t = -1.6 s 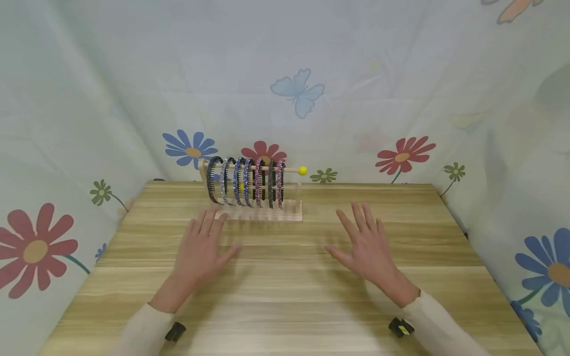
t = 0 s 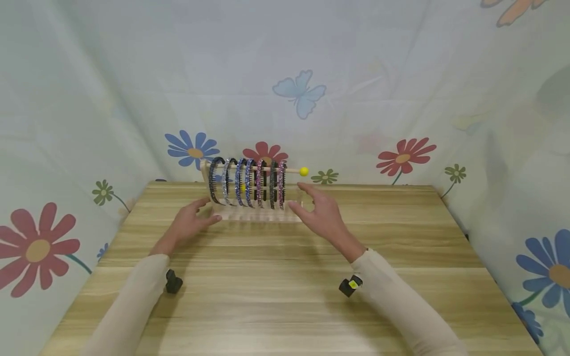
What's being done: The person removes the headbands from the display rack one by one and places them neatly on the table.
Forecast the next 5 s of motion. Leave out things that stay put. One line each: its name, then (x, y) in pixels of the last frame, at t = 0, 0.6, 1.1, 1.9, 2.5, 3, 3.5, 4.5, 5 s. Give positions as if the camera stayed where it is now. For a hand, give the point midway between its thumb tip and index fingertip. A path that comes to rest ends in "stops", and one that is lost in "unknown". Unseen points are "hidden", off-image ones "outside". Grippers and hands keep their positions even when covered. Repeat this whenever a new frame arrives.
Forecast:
light pink rhinestone headband: (282, 183) (282, 183) (282, 183) (286, 183) (287, 180) (290, 173) (292, 168) (309, 156) (325, 156)
right hand: (287, 192) (278, 193) (277, 194) (277, 195) (282, 193) (285, 189) (287, 186) (302, 176) (316, 173)

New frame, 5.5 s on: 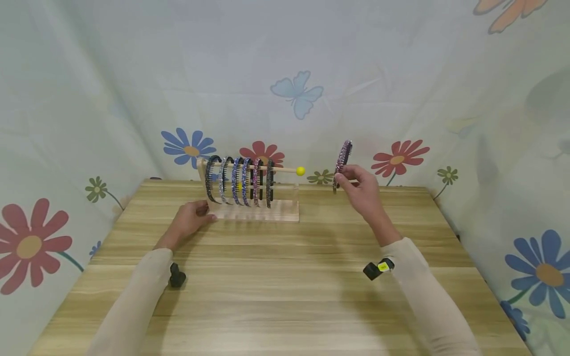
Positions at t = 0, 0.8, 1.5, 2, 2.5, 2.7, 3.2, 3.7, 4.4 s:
light pink rhinestone headband: (342, 162) (378, 180) (406, 187) (416, 198) (418, 206) (418, 208) (417, 210) (415, 214) (414, 216)
right hand: (330, 174) (360, 181) (384, 185) (390, 195) (394, 202) (394, 203) (393, 206) (389, 208) (388, 209)

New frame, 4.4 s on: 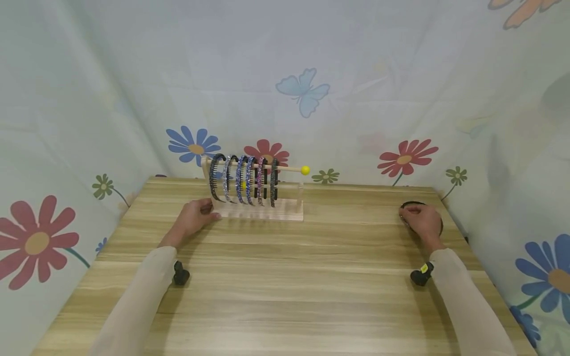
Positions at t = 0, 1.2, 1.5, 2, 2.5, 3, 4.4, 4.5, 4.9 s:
dark gray toothed headband: (274, 182) (274, 182) (274, 182) (274, 182) (274, 182) (274, 182) (282, 176) (283, 174) (286, 167)
right hand: (395, 210) (353, 178) (330, 179) (297, 184) (275, 190) (268, 190) (276, 185) (277, 184) (280, 179)

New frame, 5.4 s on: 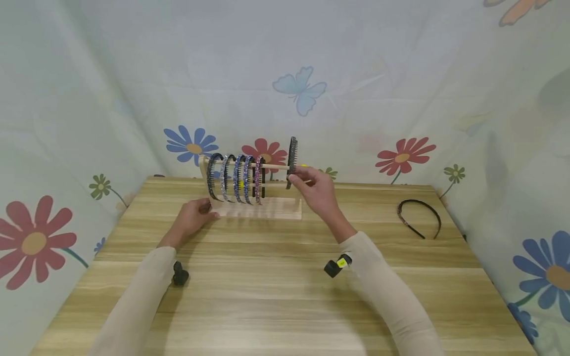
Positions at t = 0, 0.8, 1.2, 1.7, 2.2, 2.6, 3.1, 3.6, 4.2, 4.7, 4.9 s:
dark gray toothed headband: (292, 161) (315, 157) (324, 160) (337, 165) (348, 173) (358, 181) (367, 190) (374, 198) (375, 203) (375, 206) (375, 208)
right hand: (285, 174) (306, 170) (313, 170) (322, 171) (331, 175) (336, 179) (343, 185) (347, 191) (348, 198) (348, 202) (350, 203)

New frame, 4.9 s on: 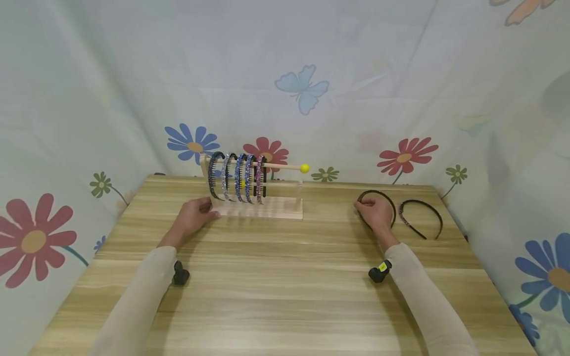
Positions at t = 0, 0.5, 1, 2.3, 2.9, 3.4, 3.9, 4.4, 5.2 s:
right hand: (351, 202) (351, 203) (352, 203) (324, 181) (284, 185) (265, 186) (255, 186) (254, 186) (264, 184)

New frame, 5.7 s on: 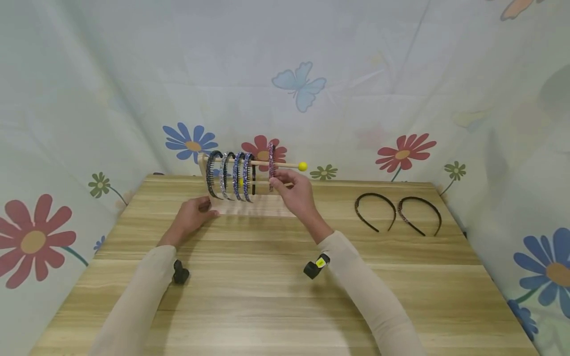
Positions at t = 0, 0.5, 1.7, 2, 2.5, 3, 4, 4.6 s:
magenta rhinestone headband: (272, 165) (277, 161) (300, 156) (307, 156) (319, 162) (324, 170) (329, 191) (332, 196)
right hand: (266, 177) (271, 173) (292, 167) (297, 167) (305, 169) (310, 173) (306, 188) (306, 190)

